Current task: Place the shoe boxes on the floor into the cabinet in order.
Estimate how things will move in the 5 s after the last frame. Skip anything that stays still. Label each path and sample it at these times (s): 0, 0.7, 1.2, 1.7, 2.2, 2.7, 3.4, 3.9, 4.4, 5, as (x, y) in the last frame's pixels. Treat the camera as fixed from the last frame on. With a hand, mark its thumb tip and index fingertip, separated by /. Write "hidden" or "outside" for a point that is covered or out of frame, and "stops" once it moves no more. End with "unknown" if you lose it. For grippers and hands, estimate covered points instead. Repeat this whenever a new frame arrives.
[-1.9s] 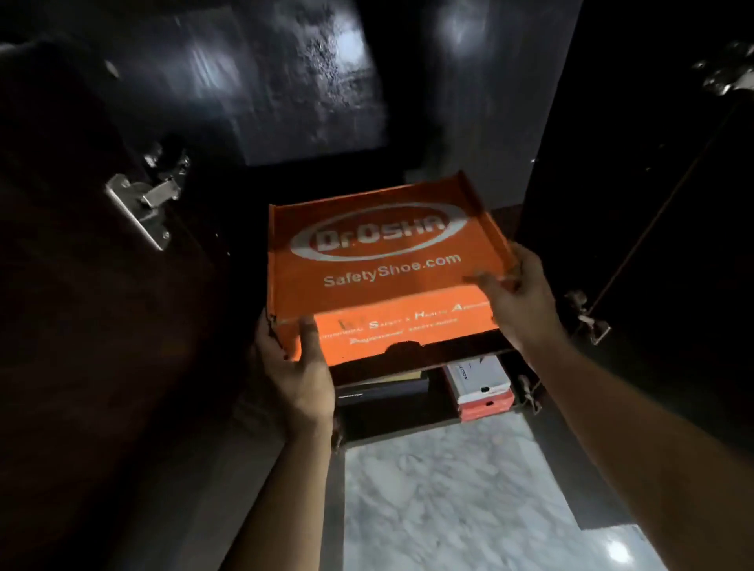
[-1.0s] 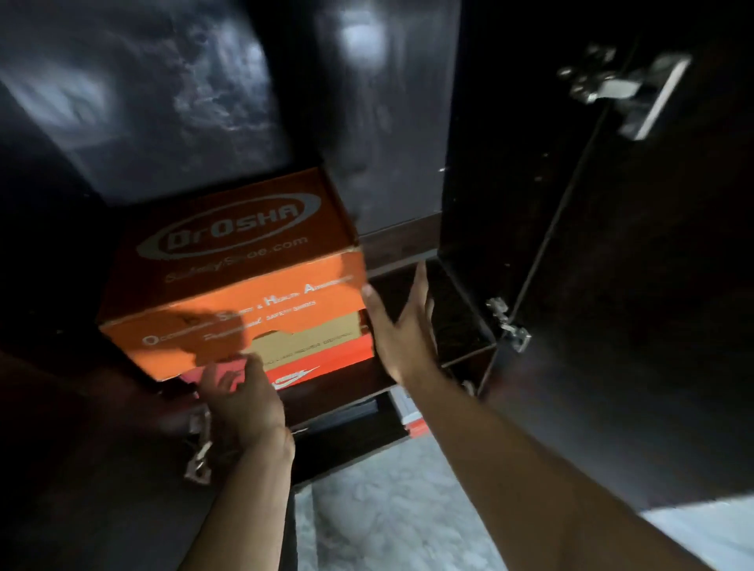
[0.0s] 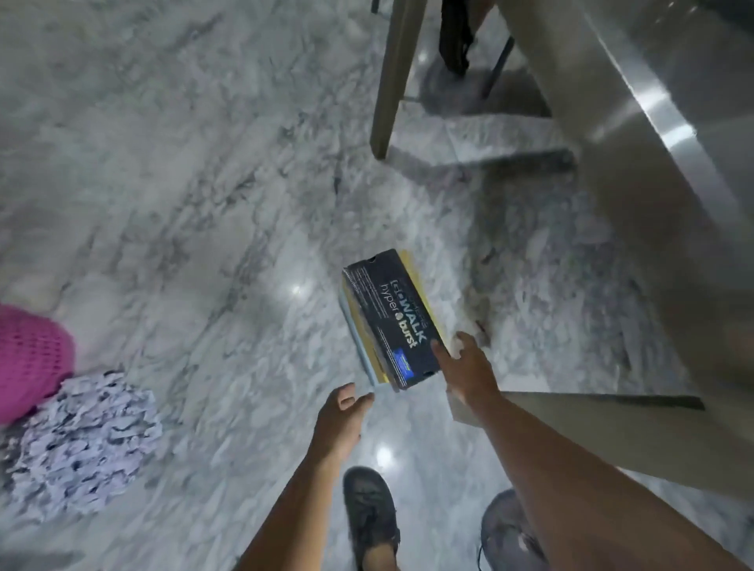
black Skechers shoe box: (392, 318) (365, 351) outside hidden hidden hidden hidden hidden hidden hidden
yellow Lace Lynelle shoe box: (370, 339) (370, 339) (370, 339) (370, 339) (370, 339) (370, 339) (370, 339) (370, 339) (391, 316) (346, 374)
left hand: (371, 396)/(357, 387) (370, 374)/(363, 369) outside unknown
right hand: (431, 341)/(454, 337) (385, 367)/(390, 358) outside unknown

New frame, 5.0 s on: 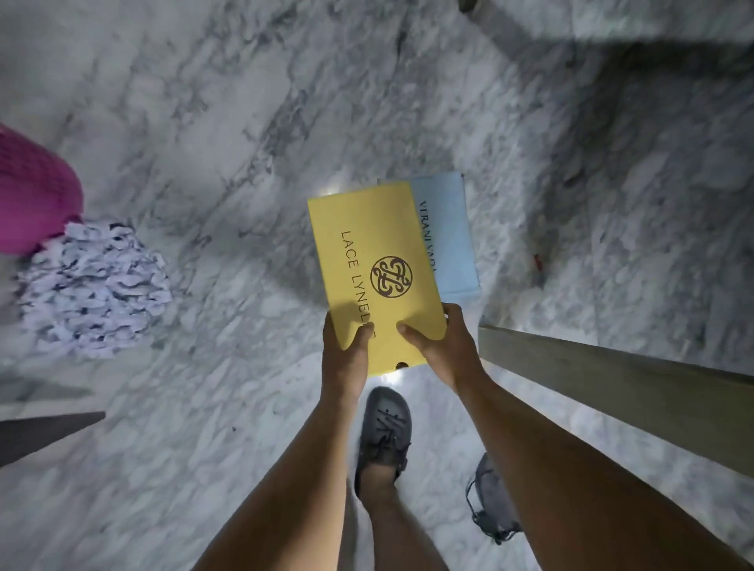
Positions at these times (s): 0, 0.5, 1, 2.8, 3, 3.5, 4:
yellow Lace Lynelle shoe box: (377, 277) outside hidden hidden hidden hidden hidden
light blue Veranevada shoe box: (442, 238) (442, 238) (442, 238) (442, 238) (442, 238) (425, 240) (390, 272)
left hand: (371, 321)/(350, 303) outside unknown
right hand: (398, 328)/(428, 310) outside unknown

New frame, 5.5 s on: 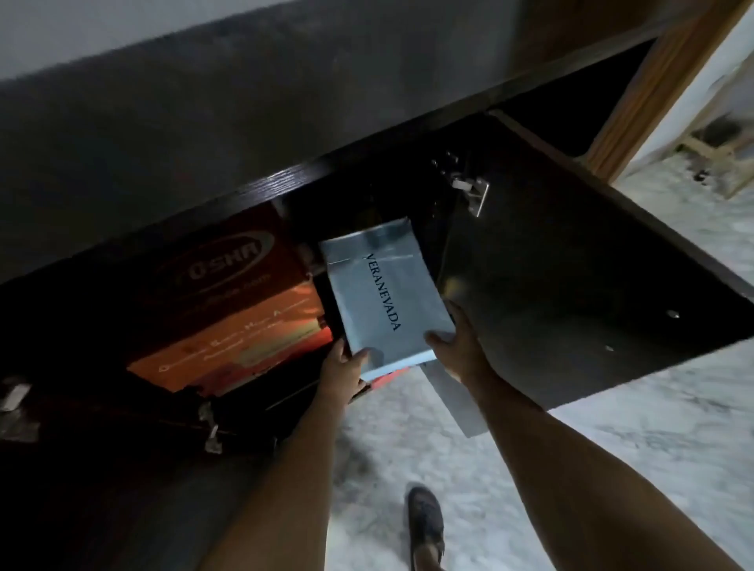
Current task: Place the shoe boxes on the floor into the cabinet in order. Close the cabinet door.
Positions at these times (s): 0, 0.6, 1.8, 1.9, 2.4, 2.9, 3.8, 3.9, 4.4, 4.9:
light blue Veranevada shoe box: (385, 297) (364, 244) (353, 267) (353, 267) (353, 267) (353, 267) (353, 267) (353, 267) hidden hidden
dark left cabinet door: (124, 506) (124, 506) (155, 521) (177, 514) (240, 421) (222, 369) (231, 390) stops
dark right cabinet door: (577, 277) (577, 277) (577, 277) (577, 277) (577, 277) (577, 277) (484, 331) (445, 320) (388, 297) (374, 302)
left hand: (368, 352)/(358, 340) (350, 282)/(340, 290) (22, 344)/outside (0, 345)/outside outside/(3, 238) (45, 275)/(39, 212) (194, 228)/(195, 147) (191, 228)/(193, 152) (191, 224)/(192, 150) (195, 223)/(197, 150)
right hand: (427, 342)/(440, 312) (401, 259)/(429, 248) outside outside (173, 442)/(281, 439) (182, 315)/(234, 285) (587, 305)/(572, 318) (479, 355)/(473, 352) (298, 250)/(316, 270) (283, 272)/(311, 262)

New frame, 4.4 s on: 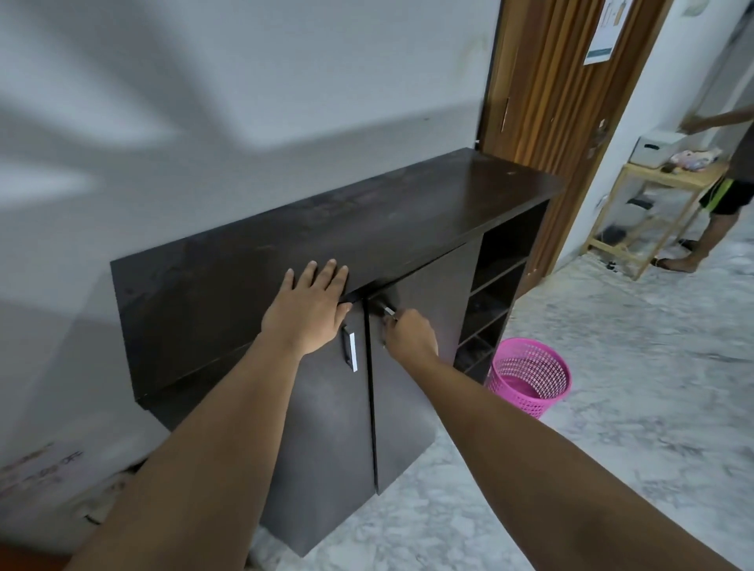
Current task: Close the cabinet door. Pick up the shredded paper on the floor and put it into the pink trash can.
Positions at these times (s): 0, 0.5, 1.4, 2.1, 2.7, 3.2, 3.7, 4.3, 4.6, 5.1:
dark right cabinet door: (418, 359) (408, 363) (418, 315) hidden hidden hidden hidden hidden hidden hidden
left hand: (346, 301)/(341, 265) (349, 300)/(344, 265) (538, 409)/(536, 378) (496, 465)/(501, 448) (506, 453)/(511, 447) (516, 457)/(512, 445) (520, 452)/(514, 447) (535, 389)/(531, 390) (534, 373)/(533, 369) (518, 461)/(520, 442)
right hand: (387, 316)/(393, 330) (380, 330)/(389, 325) (591, 441)/(612, 433) (524, 465)/(528, 457) (525, 467)/(533, 458) (531, 461)/(535, 462) (540, 452)/(540, 458) (569, 391)/(562, 399) (538, 367)/(554, 365) (548, 447)/(552, 445)

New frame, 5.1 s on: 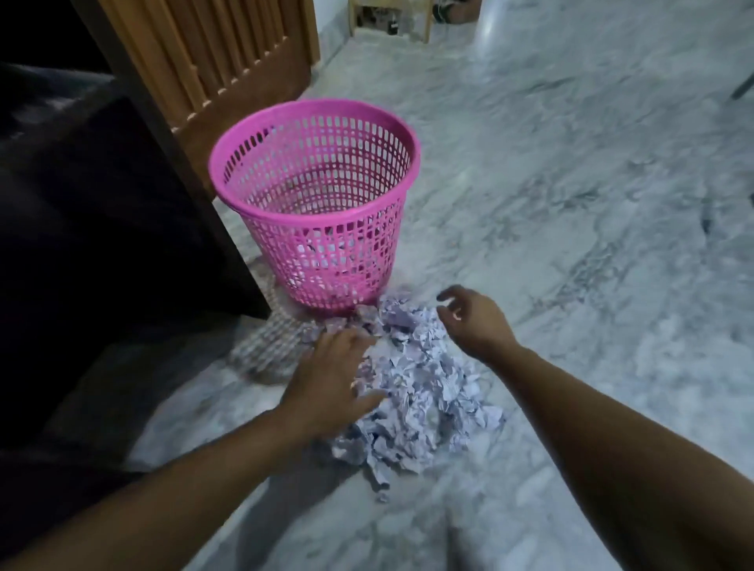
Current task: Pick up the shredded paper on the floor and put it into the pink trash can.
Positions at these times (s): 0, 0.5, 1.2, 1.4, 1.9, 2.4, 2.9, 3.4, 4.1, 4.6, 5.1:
pile of crumpled white paper scraps: (406, 383) (392, 380) (388, 375) (378, 331) (384, 390) (384, 390) (393, 382) (392, 382) (377, 351) stops
left hand: (388, 389)/(375, 336) (375, 399)/(384, 381) (355, 333)/(361, 335) (330, 250)/(342, 247) (308, 158)/(307, 130) (401, 490)/(374, 388) (384, 434)/(390, 390) (378, 408)/(373, 400) (268, 74)/(282, 111) (337, 158)/(342, 143) (355, 403)/(310, 340)
right hand: (435, 308)/(439, 298) (409, 397)/(410, 380) (414, 325)/(413, 337) (417, 257)/(417, 271) (333, 124)/(367, 96) (434, 427)/(469, 377) (408, 441)/(410, 412) (448, 408)/(437, 397) (385, 104)/(373, 108) (428, 146)/(424, 117) (385, 370)/(411, 319)

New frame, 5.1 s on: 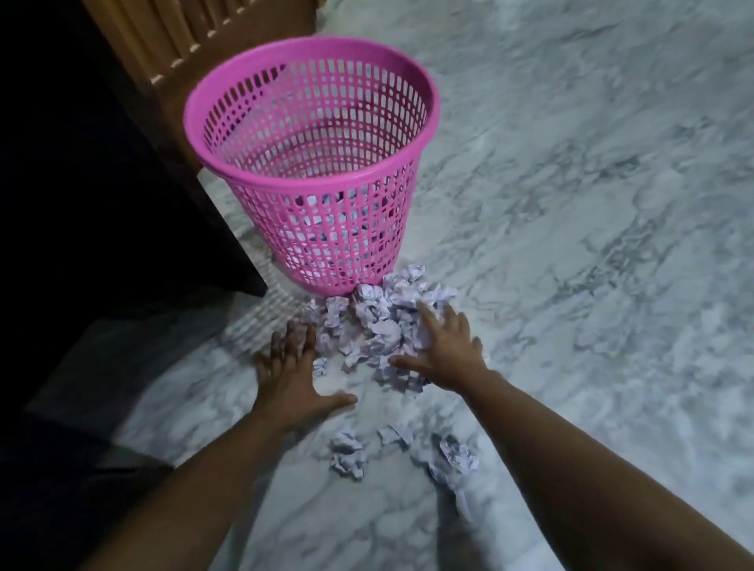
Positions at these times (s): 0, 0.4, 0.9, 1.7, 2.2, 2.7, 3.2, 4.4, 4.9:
pile of crumpled white paper scraps: (377, 336) (387, 366) (395, 378) (393, 385) (393, 385) (397, 388) (401, 418) (385, 327) (385, 327)
left hand: (356, 395)/(308, 323) (382, 387)/(382, 352) (362, 371)/(364, 371) (320, 63)/(309, 51) (389, 502)/(348, 387) (390, 448)/(380, 386) (376, 450)/(390, 414) (312, 80)/(264, 27) (407, 472)/(404, 407)
right hand: (390, 359)/(421, 303) (389, 387)/(394, 362) (429, 348)/(448, 362) (333, 7)/(354, 39) (448, 420)/(485, 363) (390, 455)/(403, 382) (412, 423)/(429, 420) (321, 52)/(371, 15) (453, 463)/(462, 418)

